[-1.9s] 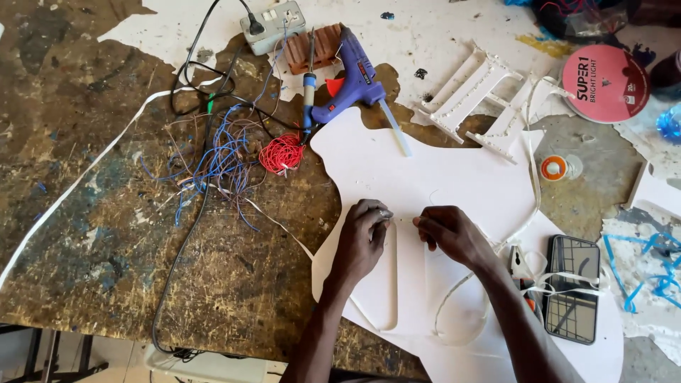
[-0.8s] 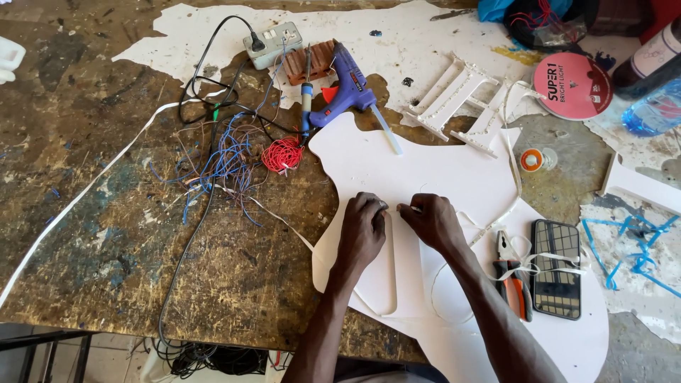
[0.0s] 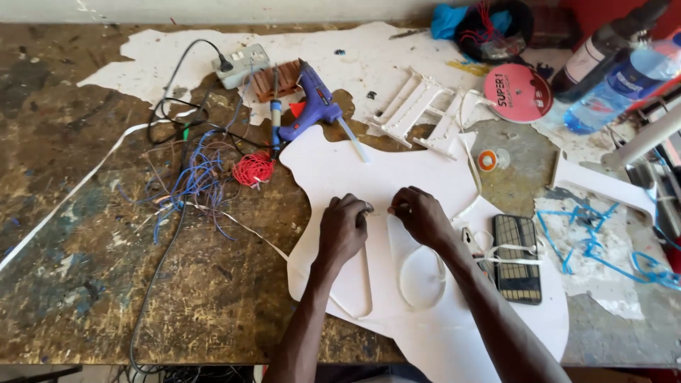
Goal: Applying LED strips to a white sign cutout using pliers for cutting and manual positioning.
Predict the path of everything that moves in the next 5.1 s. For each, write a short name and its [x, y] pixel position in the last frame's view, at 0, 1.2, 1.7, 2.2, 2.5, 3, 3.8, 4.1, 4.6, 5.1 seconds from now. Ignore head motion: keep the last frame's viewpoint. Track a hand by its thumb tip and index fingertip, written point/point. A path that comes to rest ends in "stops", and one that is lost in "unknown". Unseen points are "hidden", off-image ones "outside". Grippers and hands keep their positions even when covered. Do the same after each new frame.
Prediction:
white I-shaped letter cutout: [381, 266] [395, 302] [384, 295] [378, 297] [382, 302] [390, 301] [393, 290] [391, 288] [387, 288] [382, 286]
white LED strip: [452, 229] [429, 235] [432, 233] [432, 235] [434, 238] [439, 234] [443, 232] [442, 229] [443, 230] [434, 232]
left hand: [361, 222]/[371, 216] [366, 255]/[371, 249] [366, 254]/[366, 249] [368, 249]/[368, 245] [369, 270]/[365, 251] [387, 271]/[376, 248] [379, 239]/[377, 243] stops
right hand: [395, 211]/[394, 208] [396, 250]/[389, 242] [386, 255]/[382, 254] [382, 260]/[378, 256] [382, 258]/[379, 255] [393, 256]/[390, 253] [398, 256]/[388, 249] [398, 258]/[386, 251] stops

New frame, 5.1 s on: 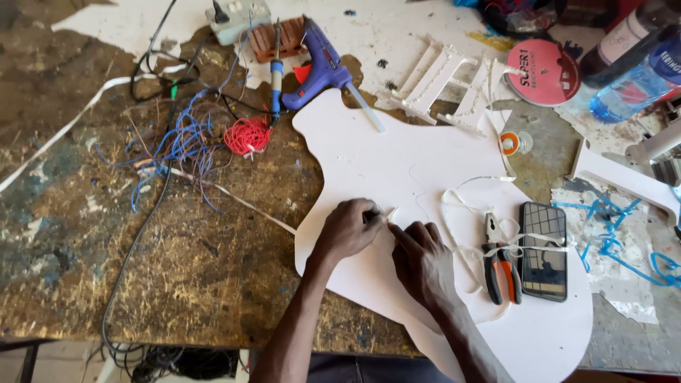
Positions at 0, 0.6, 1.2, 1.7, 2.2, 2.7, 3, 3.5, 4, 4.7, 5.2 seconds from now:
white I-shaped letter cutout: [385, 268] [386, 270] [394, 272] [394, 273] [393, 270] [396, 271] [405, 282] [413, 279] [413, 288] [343, 252] [342, 250]
white LED strip: [447, 213] [448, 215] [443, 222] [444, 226] [445, 224] [445, 224] [465, 248] [478, 253] [480, 256] [437, 227] [438, 218]
left hand: [382, 219]/[380, 224] [385, 219]/[383, 224] [391, 219]/[392, 216] [399, 237]/[396, 212] [395, 238]/[391, 234] [399, 248]/[394, 229] [397, 249]/[396, 223] [398, 248]/[396, 212] [408, 282]/[416, 271] [334, 254]/[334, 235] [361, 259]/[365, 247]
right hand: [404, 244]/[390, 228] [405, 250]/[392, 231] [403, 262]/[400, 251] [404, 264]/[402, 253] [413, 263]/[405, 254] [414, 263]/[404, 251] [433, 273]/[424, 263] [441, 284]/[430, 277] [436, 286]/[426, 281] [564, 242]/[566, 229] [402, 249]/[397, 238]

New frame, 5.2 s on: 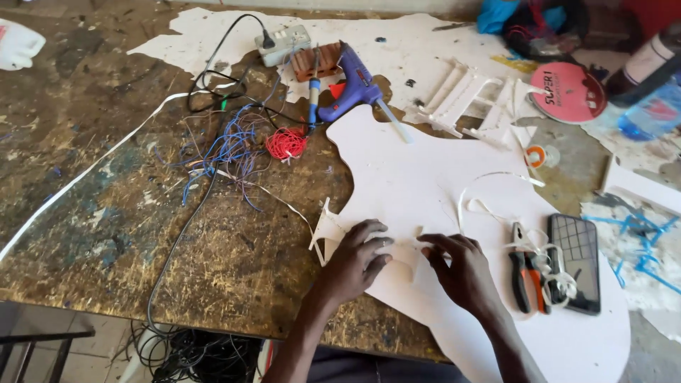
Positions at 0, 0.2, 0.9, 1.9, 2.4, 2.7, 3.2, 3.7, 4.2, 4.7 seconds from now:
white I-shaped letter cutout: [367, 247] [369, 243] [370, 244] [374, 255] [376, 253] [378, 255] [373, 252] [382, 260] [385, 257] [391, 255]
white LED strip: [461, 218] [460, 213] [459, 209] [460, 195] [460, 193] [461, 190] [457, 189] [458, 183] [471, 185] [475, 196]
left hand: [385, 255]/[390, 244] [387, 252]/[390, 244] [402, 242]/[405, 227] [416, 245]/[414, 244] [415, 246]/[420, 239] [416, 251]/[415, 249] [424, 239]/[417, 233] [431, 231]/[428, 227] [432, 224]/[425, 228] [425, 215]/[418, 222]
right hand: [425, 248]/[420, 238] [424, 248]/[419, 241] [428, 251]/[423, 236] [431, 232]/[422, 230] [426, 233]/[422, 232] [430, 232]/[419, 224] [441, 221]/[435, 219] [440, 221]/[435, 216] [448, 224]/[436, 212] [433, 237]/[427, 226]

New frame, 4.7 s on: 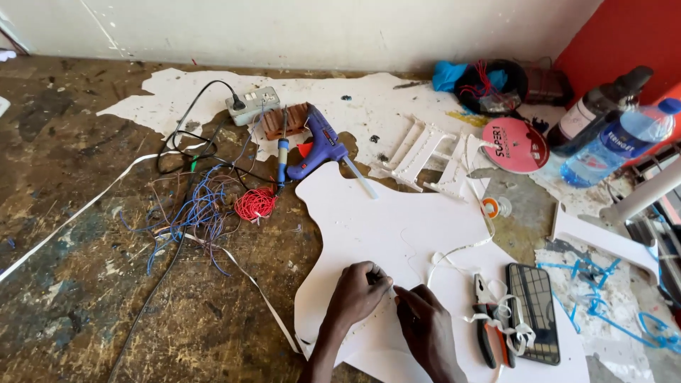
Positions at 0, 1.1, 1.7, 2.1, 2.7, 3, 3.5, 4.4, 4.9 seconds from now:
white I-shaped letter cutout: [360, 322] [350, 327] [347, 326] [349, 327] [349, 326] [348, 330] [350, 331] stops
white LED strip: [436, 261] [436, 266] [433, 268] [433, 263] [438, 266] [441, 267] [441, 268] [447, 271] [445, 274]
left hand: [391, 281]/[384, 288] [384, 286]/[386, 286] [381, 281]/[383, 287] [380, 279]/[383, 284] [386, 282]/[384, 283] [385, 283]/[385, 281] [390, 291]/[386, 289] [380, 298]/[388, 292] [384, 296]/[388, 297]
right hand: [400, 302]/[394, 290] [404, 307]/[392, 289] [400, 310]/[390, 287] [400, 311]/[388, 287] [401, 309]/[395, 292] [403, 314]/[397, 299] [402, 315]/[397, 304] [402, 317]/[396, 302] [399, 314]/[395, 311]

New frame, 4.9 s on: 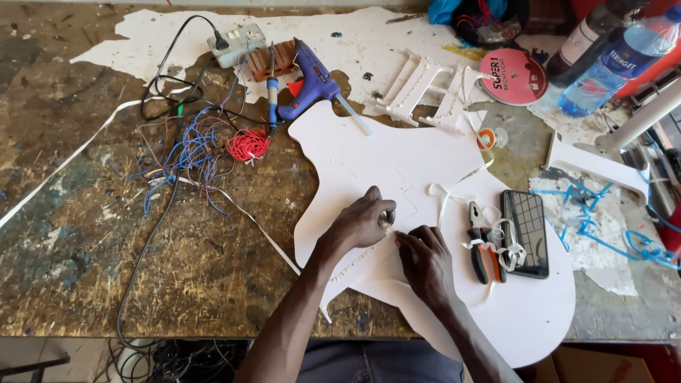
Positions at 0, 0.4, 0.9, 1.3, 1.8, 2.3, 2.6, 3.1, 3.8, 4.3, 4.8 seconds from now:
white I-shaped letter cutout: [353, 264] [349, 266] [354, 280] [356, 273] [356, 265] [358, 268] [354, 268] [354, 272] [345, 270] [343, 269] [340, 270]
white LED strip: [445, 199] [437, 216] [446, 195] [448, 188] [451, 184] [453, 187] [453, 191] [441, 185] [444, 190] [446, 189] [430, 180]
left hand: [385, 226]/[389, 226] [360, 216]/[366, 212] [378, 225]/[383, 214] [378, 225]/[381, 218] [382, 223]/[366, 199] [382, 221]/[363, 206] [375, 216]/[361, 197] [358, 211]/[359, 201] [353, 212]/[357, 207] [353, 214]/[356, 214] [350, 216]/[354, 217]
right hand: [400, 241]/[396, 238] [448, 232]/[444, 229] [393, 227]/[388, 206] [394, 232]/[391, 211] [399, 222]/[387, 216] [401, 213]/[390, 214] [402, 208]/[393, 213] [375, 217]/[372, 199] [377, 223]/[368, 214] [376, 226]/[366, 220] [381, 233]/[364, 219]

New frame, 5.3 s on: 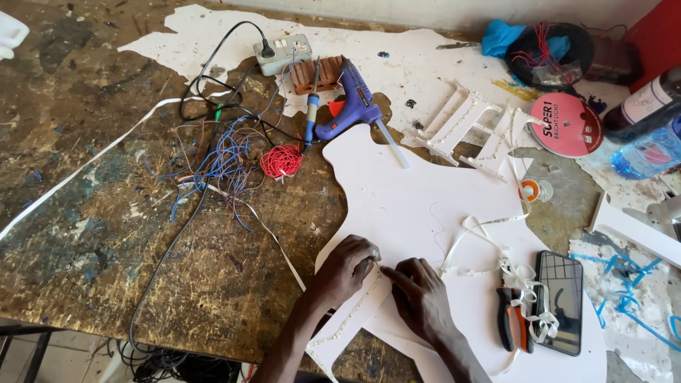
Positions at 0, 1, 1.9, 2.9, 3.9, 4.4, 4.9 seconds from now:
white I-shaped letter cutout: [353, 314] [350, 320] [349, 318] [381, 332] [393, 325] stops
white LED strip: [461, 236] [466, 245] [470, 247] [478, 239] [469, 230] [443, 235] [441, 232]
orange and black pliers: [512, 303] [512, 303] [512, 303] [512, 303] [442, 296] [443, 314] [459, 295]
left hand: [369, 260]/[377, 262] [387, 280]/[386, 275] [395, 277]/[388, 279] [413, 270]/[417, 266] [406, 262]/[407, 260] [401, 261]/[398, 258] [399, 262]/[397, 259]
right hand: [397, 281]/[383, 268] [408, 291]/[407, 270] [406, 288]/[411, 276] [432, 276]/[429, 259] [436, 321]/[430, 274] [442, 322]/[429, 301] [468, 306]/[461, 273]

